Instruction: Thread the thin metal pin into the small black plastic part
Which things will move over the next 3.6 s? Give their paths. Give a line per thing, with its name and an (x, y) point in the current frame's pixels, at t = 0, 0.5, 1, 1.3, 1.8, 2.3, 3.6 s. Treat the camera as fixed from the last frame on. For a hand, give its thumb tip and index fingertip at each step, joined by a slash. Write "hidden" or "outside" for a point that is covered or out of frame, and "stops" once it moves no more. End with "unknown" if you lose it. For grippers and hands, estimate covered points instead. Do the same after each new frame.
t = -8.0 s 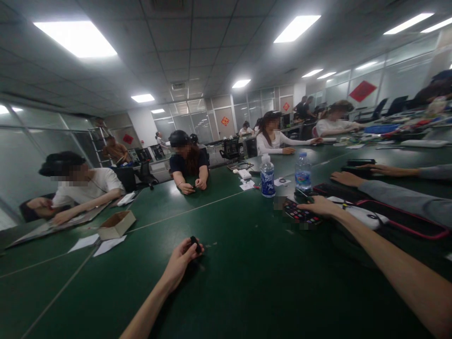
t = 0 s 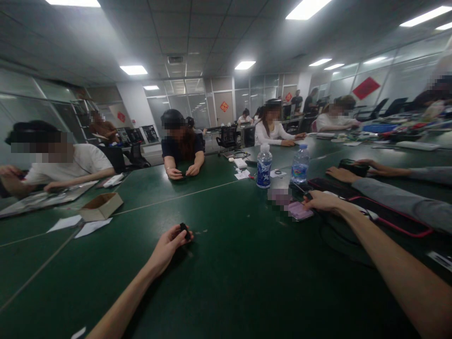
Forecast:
right hand: (305, 208)/(306, 204) (288, 205)/(301, 205) unknown

